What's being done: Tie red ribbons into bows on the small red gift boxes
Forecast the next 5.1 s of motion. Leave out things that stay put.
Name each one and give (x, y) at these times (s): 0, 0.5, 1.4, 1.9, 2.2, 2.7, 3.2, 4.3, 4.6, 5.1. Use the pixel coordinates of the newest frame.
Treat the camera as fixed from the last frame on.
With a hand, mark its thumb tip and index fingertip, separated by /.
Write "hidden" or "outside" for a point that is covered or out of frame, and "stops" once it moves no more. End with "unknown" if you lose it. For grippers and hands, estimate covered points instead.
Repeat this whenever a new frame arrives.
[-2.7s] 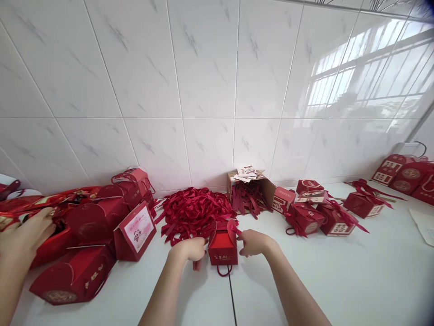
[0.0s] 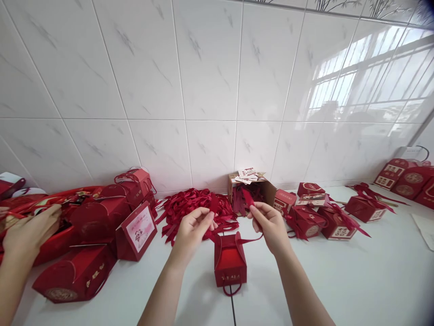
small red gift box with cord handle: (230, 263) (230, 263) (230, 263) (230, 263) (231, 260) (231, 260) (232, 252) (235, 251) (234, 249) (237, 231)
red satin ribbon: (229, 239) (227, 223) (228, 224) (229, 236) (229, 243) (229, 246) (231, 235) (233, 239) (232, 231) (232, 216)
left hand: (215, 213)/(216, 220) (227, 224)/(227, 224) (219, 216)/(222, 210) (183, 225)/(185, 221) (173, 244)/(180, 236) (200, 237)/(195, 240) (224, 239)/(218, 237) (216, 259)/(215, 260) (228, 236)/(231, 242) (222, 219)/(227, 213)
right hand: (250, 206)/(249, 208) (231, 225)/(225, 225) (241, 221)/(230, 220) (270, 230)/(274, 237) (283, 241)/(284, 247) (268, 229)/(266, 220) (234, 238)/(236, 230) unknown

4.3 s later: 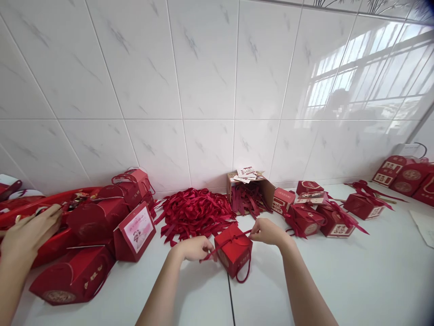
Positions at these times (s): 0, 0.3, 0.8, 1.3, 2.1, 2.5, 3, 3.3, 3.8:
small red gift box with cord handle: (233, 251) (232, 249) (235, 230) (225, 249) (224, 254) (231, 261) (230, 259) (230, 259) (322, 192)
red satin ribbon: (231, 239) (230, 231) (230, 216) (227, 225) (230, 228) (226, 237) (228, 240) (229, 240) (327, 184)
left hand: (214, 259)/(213, 260) (226, 236)/(229, 242) (221, 219)/(225, 213) (220, 231)/(230, 230) (223, 234)/(229, 245) (222, 237)/(227, 239) (218, 236)/(214, 242) (218, 238)/(210, 247) (211, 228)/(213, 224)

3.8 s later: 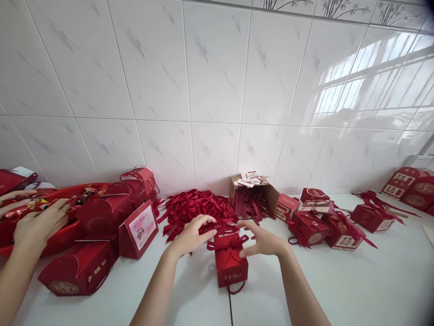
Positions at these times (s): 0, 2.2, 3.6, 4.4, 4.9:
triangular red gift box with pink couple picture: (139, 230) (184, 241) (234, 256) stops
left hand: (214, 230)/(216, 226) (181, 216)/(173, 217) (183, 212)/(179, 208) (224, 225)/(226, 224) (229, 236)/(233, 243)
right hand: (244, 256)/(235, 229) (261, 209)/(259, 204) (241, 195)/(241, 194) (235, 240)/(235, 225) (236, 235)/(236, 218)

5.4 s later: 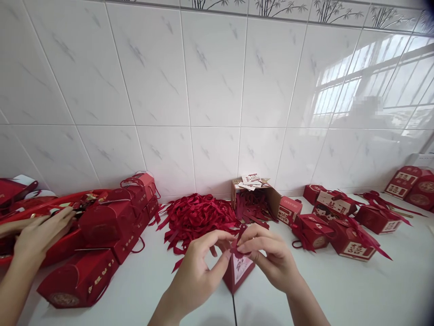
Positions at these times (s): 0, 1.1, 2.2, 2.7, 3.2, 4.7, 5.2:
triangular red gift box with pink couple picture: (238, 267) (238, 267) (242, 252) (241, 265) (238, 264) (233, 252) (232, 252)
dark red ribbon strip: (237, 243) (233, 267) (269, 246) (238, 256) (233, 255) (241, 262) (240, 262)
left hand: (230, 248)/(237, 240) (233, 264)/(238, 270) (237, 239)/(233, 216) (229, 239)/(209, 216) (226, 235)/(223, 241) (228, 244)/(231, 245) (228, 246)/(234, 246)
right hand: (247, 251)/(238, 254) (242, 271)/(231, 282) (279, 232)/(279, 231) (248, 252)/(249, 253) (248, 249)/(248, 254) (244, 245)/(243, 250) (241, 245)/(239, 253)

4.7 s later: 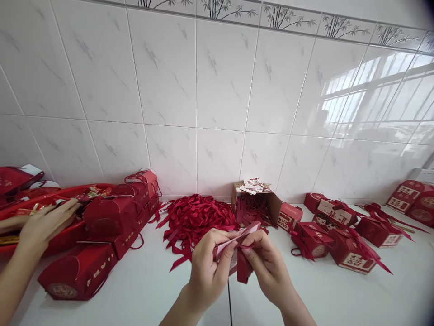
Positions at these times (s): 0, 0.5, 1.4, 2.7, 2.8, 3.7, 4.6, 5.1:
triangular red gift box with pink couple picture: (235, 253) (234, 253) (233, 254) (246, 254) (246, 253) (245, 262) (248, 267) (245, 263)
dark red ribbon strip: (242, 263) (241, 263) (241, 258) (248, 244) (248, 243) (234, 252) (232, 249) (227, 250)
left hand: (230, 244)/(233, 245) (230, 246)/(236, 247) (229, 244)/(235, 245) (242, 245)/(225, 238) (241, 245)/(224, 232) (226, 253)/(226, 257) (215, 240)/(224, 239) (231, 243)/(234, 242)
right hand: (246, 246)/(245, 251) (243, 246)/(241, 253) (245, 245)/(244, 247) (251, 239)/(260, 241) (249, 240)/(259, 241) (248, 253)/(254, 252) (249, 261)/(257, 257) (245, 262)/(250, 260)

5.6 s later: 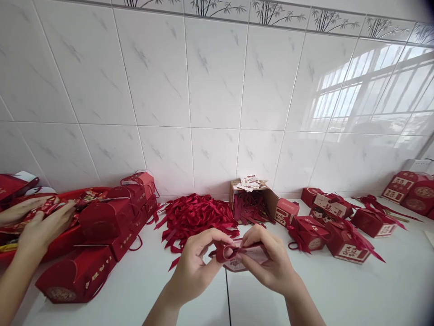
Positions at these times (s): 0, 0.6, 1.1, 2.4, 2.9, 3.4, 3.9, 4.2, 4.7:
triangular red gift box with pink couple picture: (239, 257) (239, 257) (238, 257) (234, 257) (233, 264) (231, 264) (230, 266) stops
dark red ribbon strip: (224, 252) (232, 255) (231, 258) (230, 241) (227, 256) (231, 248) (231, 246) (231, 246) (230, 240)
right hand: (241, 255)/(246, 251) (240, 250)/(250, 250) (239, 249)/(247, 249) (239, 247)/(245, 247) (235, 252)/(242, 252) (233, 253)/(235, 248) (234, 253)/(234, 250) (235, 251)/(236, 251) (232, 248)/(234, 246)

